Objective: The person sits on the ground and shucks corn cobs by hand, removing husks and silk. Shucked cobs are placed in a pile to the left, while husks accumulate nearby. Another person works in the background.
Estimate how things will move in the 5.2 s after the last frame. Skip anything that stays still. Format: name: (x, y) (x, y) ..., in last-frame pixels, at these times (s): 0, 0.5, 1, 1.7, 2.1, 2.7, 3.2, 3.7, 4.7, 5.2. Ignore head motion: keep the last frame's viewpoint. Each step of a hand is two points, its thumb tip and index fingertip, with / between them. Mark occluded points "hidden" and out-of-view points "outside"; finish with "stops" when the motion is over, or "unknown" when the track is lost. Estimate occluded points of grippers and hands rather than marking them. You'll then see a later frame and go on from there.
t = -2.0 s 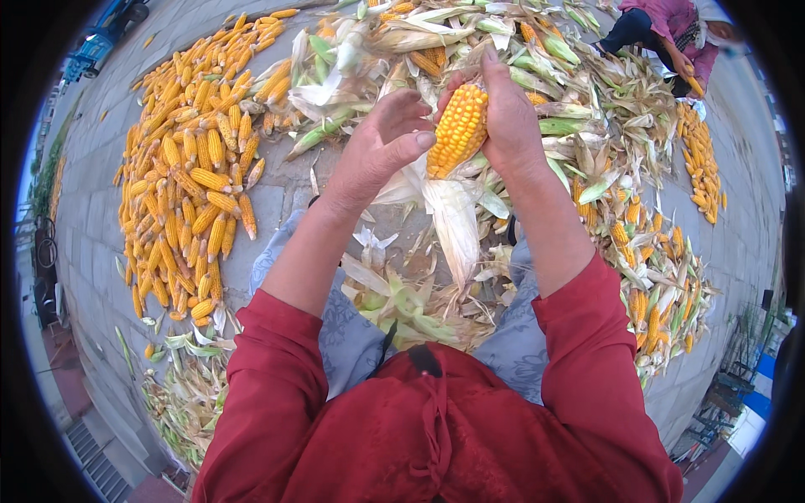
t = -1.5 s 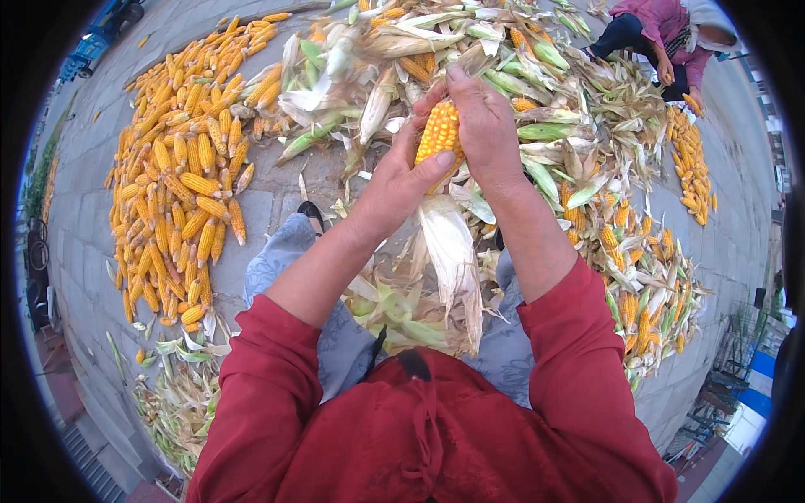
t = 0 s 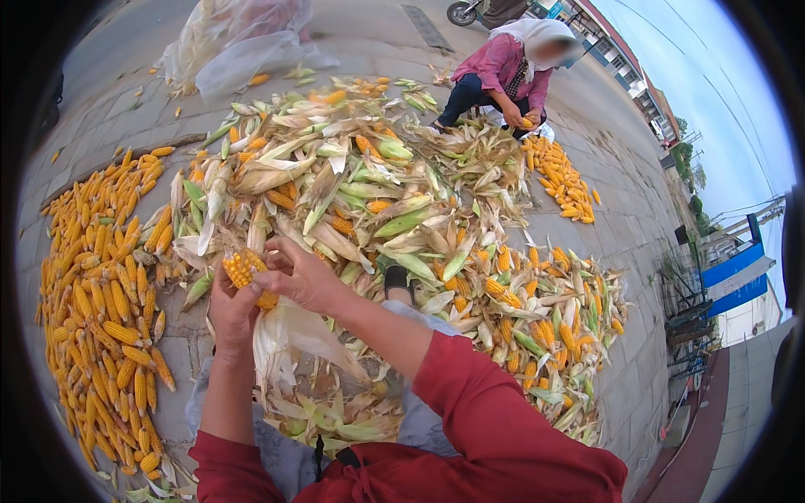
plump yellow corn cob: (250, 277) (232, 280) (218, 285) (253, 269) (300, 259) (304, 266) (284, 253) (271, 246) (284, 239) (295, 232)
white corn husk: (289, 342) (275, 350) stops
left hand: (254, 283)/(246, 251) (209, 266)/(223, 253) (198, 259)/(227, 262) (268, 287)/(241, 253) (297, 293)/(269, 266) (319, 321)/(317, 314) (306, 303)/(300, 299) (284, 286)/(271, 275) (272, 277)/(271, 259) (255, 270)/(252, 267)
right hand: (263, 275)/(265, 249) (249, 330)/(258, 311) (265, 349)/(268, 334) (262, 247)/(270, 238) (285, 230)/(293, 220) (273, 241)/(271, 241) (248, 254)/(274, 248) (273, 237)/(288, 244) (273, 244)/(276, 239) (298, 211)/(292, 222)

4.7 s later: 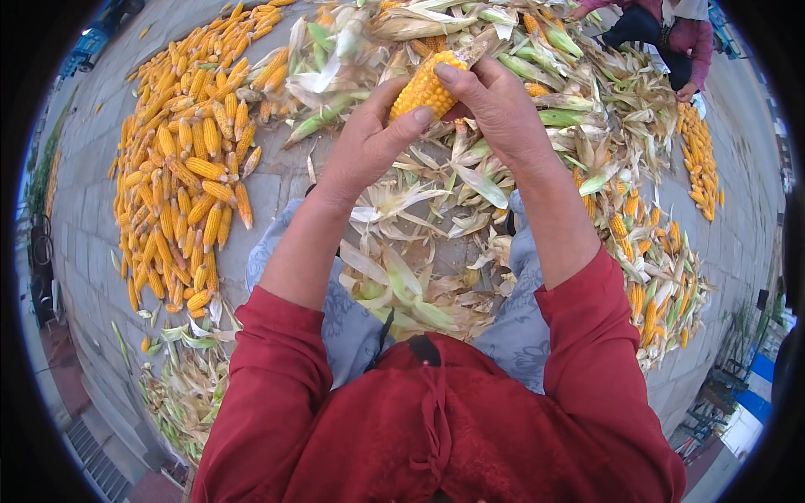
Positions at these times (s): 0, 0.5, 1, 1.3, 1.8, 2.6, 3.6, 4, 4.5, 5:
plump yellow corn cob: (429, 87) (444, 83) (459, 73) (472, 56) (461, 73) (130, 139) hidden hidden hidden hidden
small sparse-kernel corn cob: hidden (462, 124) (462, 124) (462, 124) (462, 124) (462, 124) (459, 138) (458, 131) (467, 138) (442, 143)
left hand: (427, 109)/(423, 94) (399, 100)/(394, 98) (431, 130)/(401, 68) (417, 102)/(422, 104) (404, 135)/(360, 76) (238, 89)/(239, 95) (452, 162)/(452, 164) (444, 169)/(441, 154) (427, 173)/(404, 116) (422, 171)/(418, 123)
right hand: (442, 68)/(437, 72) (482, 45)/(462, 59) (506, 40)/(480, 46) (523, 35)/(497, 35) (491, 47)/(483, 43) (424, 258)/(427, 225) (481, 264)/(478, 215) (500, 149)/(520, 120) (491, 98)/(489, 111) (480, 92)/(483, 98)

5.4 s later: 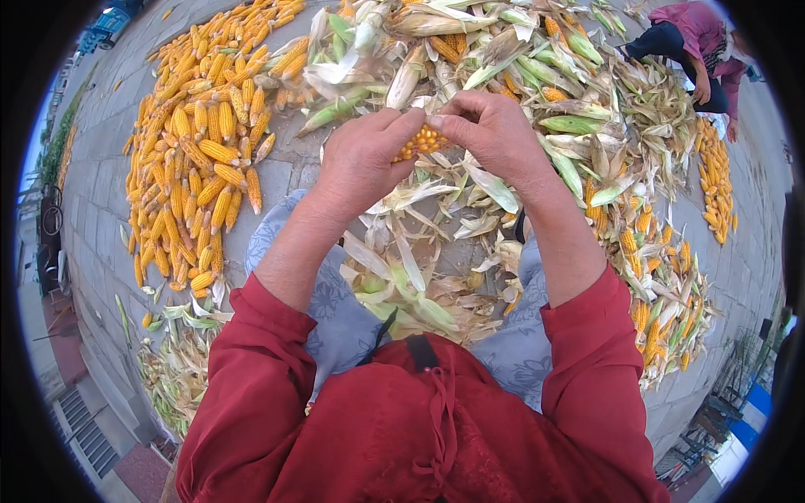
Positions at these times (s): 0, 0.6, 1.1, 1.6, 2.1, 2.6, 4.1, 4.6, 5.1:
small sparse-kernel corn cob: (423, 140) (408, 131) (398, 122) hidden hidden hidden hidden hidden hidden
slender orange-yellow corn cob: (502, 91) (502, 91) (502, 91) (502, 91) (506, 101) (490, 150) hidden hidden hidden
long reddish corn ear with patchy kernels: (500, 116) (500, 116) (500, 116) (500, 116) (500, 116) (500, 116) (500, 116) (484, 133) (459, 112)
left hand: (411, 161)/(419, 114) (398, 161)/(394, 114) (399, 121)/(394, 124) (373, 77)/(369, 80) (492, 97)/(493, 89) (461, 138)/(453, 146) (441, 112)/(431, 117) (484, 129)/(474, 128) (460, 135)/(455, 109)
right hand: (439, 110)/(452, 120) (450, 129)/(451, 114) (428, 157)/(439, 156) (445, 250)/(437, 218) (514, 249)/(509, 211) (504, 245)/(505, 201) (439, 242)/(438, 212) (469, 253)/(467, 195) (513, 107)/(533, 85)

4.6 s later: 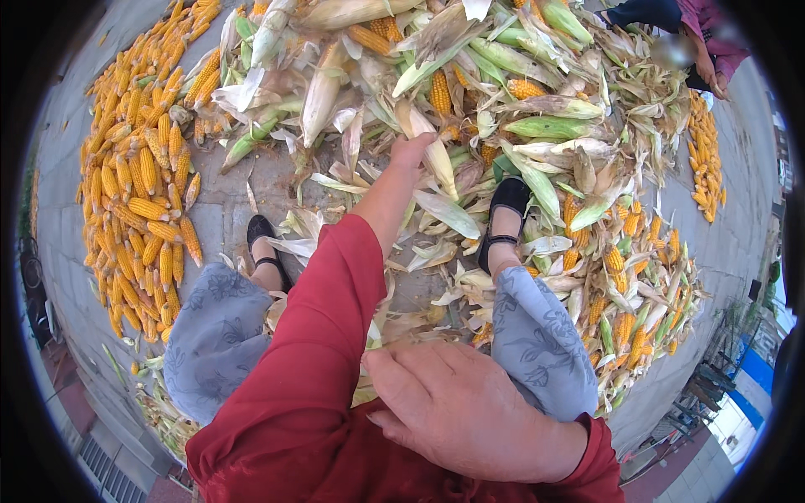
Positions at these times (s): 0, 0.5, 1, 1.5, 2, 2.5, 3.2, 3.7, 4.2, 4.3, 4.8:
long reddish corn ear with patchy kernels: (430, 148) (332, 239) (213, 412) (206, 325) (238, 376) (177, 394) (129, 325) (158, 259) (159, 287) (169, 304) (210, 295)
tan corn husk: hidden hidden hidden hidden hidden hidden hidden (224, 331) (256, 356) (256, 374) (255, 370)
left hand: (433, 136)/(421, 133) (363, 231)/(362, 164) (291, 303)/(282, 195) (281, 272)/(263, 170) (281, 292)/(241, 223) (260, 319)/(272, 200) (196, 177)/(238, 146) (106, 155)/(139, 134) (280, 267)/(215, 138) (300, 288)/(239, 158) (318, 268)/(255, 167)
right hand: (383, 424)/(370, 362) (420, 269)/(484, 151) (288, 208)/(282, 115) (345, 136)/(337, 128) (350, 134)/(325, 108) (293, 191)/(302, 222) (230, 277)/(252, 288) (279, 443)/(304, 428) (242, 260)/(282, 168) (236, 264)/(265, 193) (293, 240)/(280, 212)

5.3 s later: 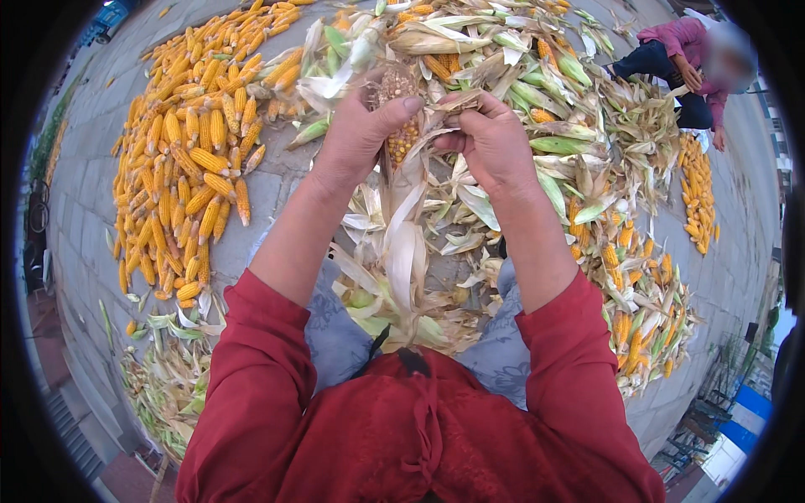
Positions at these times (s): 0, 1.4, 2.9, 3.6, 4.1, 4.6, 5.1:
long reddish corn ear with patchy kernels: (400, 119) (425, 107) (352, 121) (338, 105) (318, 108) (310, 88) (321, 92)
tan corn husk: (405, 226) (385, 254) (376, 198) (403, 181) (384, 168) (382, 142) (379, 150)
left hand: (419, 101)/(403, 73) (434, 108)/(420, 83) (345, 61)/(360, 63) (321, 59)/(326, 54) (284, 56)/(300, 49) (335, 77)/(344, 79) (344, 76)/(361, 78)
right hand: (452, 110)/(442, 99) (447, 115)/(435, 113) (396, 246)/(395, 255) (407, 165)/(411, 165) (375, 205)/(378, 166) (389, 190)/(400, 163) (382, 196)/(399, 180)

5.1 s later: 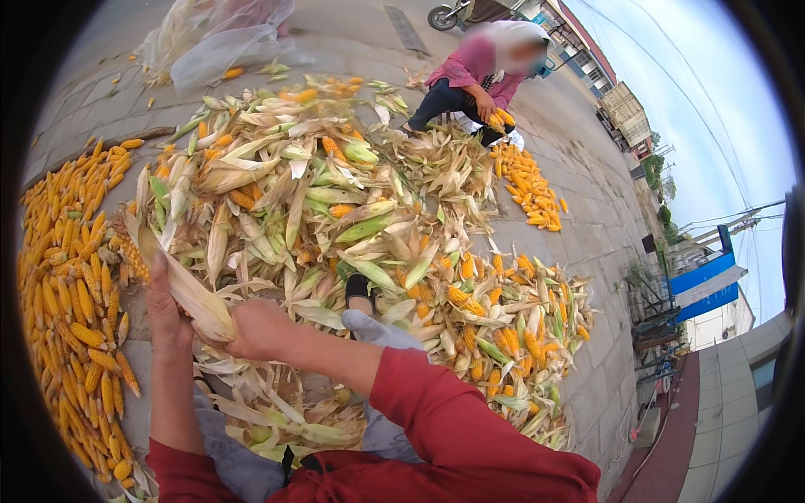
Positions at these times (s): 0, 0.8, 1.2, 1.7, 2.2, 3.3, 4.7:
long reddish corn ear with patchy kernels: (148, 270) (170, 274) (145, 269) (130, 283) (147, 281) (273, 267) (194, 230)
tan corn husk: (205, 308) (221, 307) (251, 249) (287, 213) (236, 373) stops
left hand: (159, 254)/(174, 246) (149, 235)/(171, 230) (123, 244)/(143, 238) (89, 255)/(112, 240) (117, 249)/(136, 234) (281, 343)/(283, 318) (189, 243)/(198, 243)
right hand: (222, 346)/(231, 326) (244, 349)/(238, 324) (254, 281)/(249, 257) (283, 224)/(289, 210) (252, 336)/(252, 301) (268, 237)/(258, 205) (247, 397)/(246, 378)

